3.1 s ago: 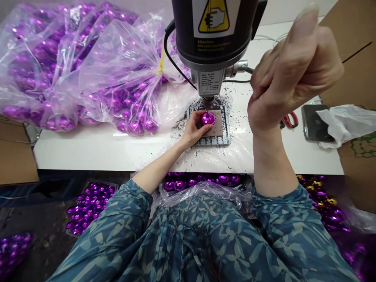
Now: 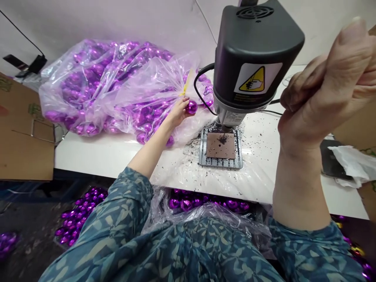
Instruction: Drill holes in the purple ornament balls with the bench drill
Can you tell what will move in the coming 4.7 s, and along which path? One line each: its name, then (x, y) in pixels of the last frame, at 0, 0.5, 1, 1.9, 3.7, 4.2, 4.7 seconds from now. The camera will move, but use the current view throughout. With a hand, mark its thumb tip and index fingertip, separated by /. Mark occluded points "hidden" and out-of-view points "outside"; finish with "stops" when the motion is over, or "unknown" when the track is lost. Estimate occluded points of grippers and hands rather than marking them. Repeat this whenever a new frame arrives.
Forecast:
purple ornament ball: hidden (203, 135) (217, 137) (221, 141) hidden hidden hidden
drill feed lever with red knob: (278, 101) (276, 106) (276, 109) (274, 115) hidden (276, 106) (276, 104)
right hand: (357, 29)/(308, 85) (365, 52)/(306, 77) (356, 58)/(305, 76) (341, 81)/(300, 107) unknown

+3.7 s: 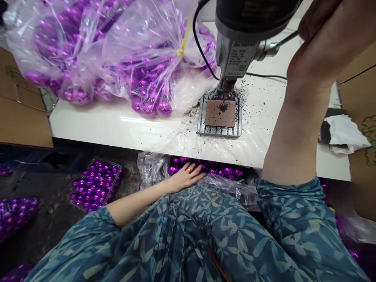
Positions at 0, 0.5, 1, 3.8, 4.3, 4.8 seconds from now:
drill feed lever with red knob: hidden (297, 25) (298, 17) (306, 6) (304, 12) (303, 13)
left hand: (192, 176)/(203, 173) (128, 76)/(112, 65) unknown

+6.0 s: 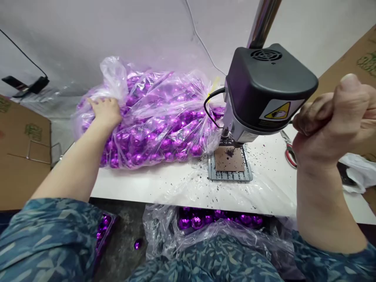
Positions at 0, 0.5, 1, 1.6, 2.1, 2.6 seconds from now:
large plastic bag of purple balls with yellow tie: (150, 118) (146, 119) (142, 114) (141, 115) (139, 118) (134, 119)
left hand: (119, 113)/(113, 100) (152, 153)/(139, 138) (141, 139)/(137, 128) (159, 134)/(161, 124) (203, 151)/(208, 143) (193, 157)/(196, 153)
right hand: (352, 75)/(321, 122) (358, 78)/(324, 123) (356, 78)/(325, 124) (360, 77)/(317, 121) (370, 82)/(318, 118) (370, 87)/(311, 118)

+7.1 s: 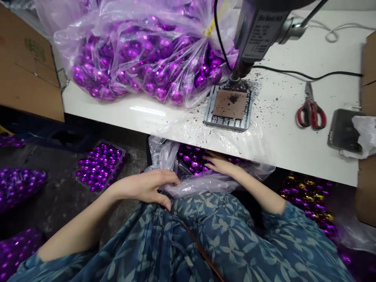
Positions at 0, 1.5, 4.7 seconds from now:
purple ornament ball: hidden (200, 75) (164, 128)
left hand: (176, 209)/(174, 194) (198, 73)/(203, 65) (169, 103)/(171, 121)

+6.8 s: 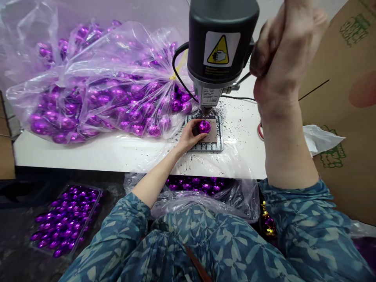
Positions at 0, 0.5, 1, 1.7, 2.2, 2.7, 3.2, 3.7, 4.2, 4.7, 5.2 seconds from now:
purple ornament ball: (204, 126) (204, 126) (204, 126) (194, 134) hidden hidden hidden hidden hidden hidden hidden
purple ornament ball: hidden hidden hidden hidden hidden hidden (179, 112) (197, 121) (204, 126) stops
drill feed lever with red knob: (246, 77) (239, 90) (239, 95) hidden hidden hidden (245, 78) (245, 79) (245, 79) (244, 89) (239, 94)
left hand: (209, 134)/(203, 122) (208, 134)/(203, 123) (208, 134)/(202, 122) (199, 143)/(193, 130) (181, 194)/(185, 187) (180, 108)/(183, 102) (170, 106)/(178, 105) (198, 122)/(191, 119) (206, 134)/(201, 120) stops

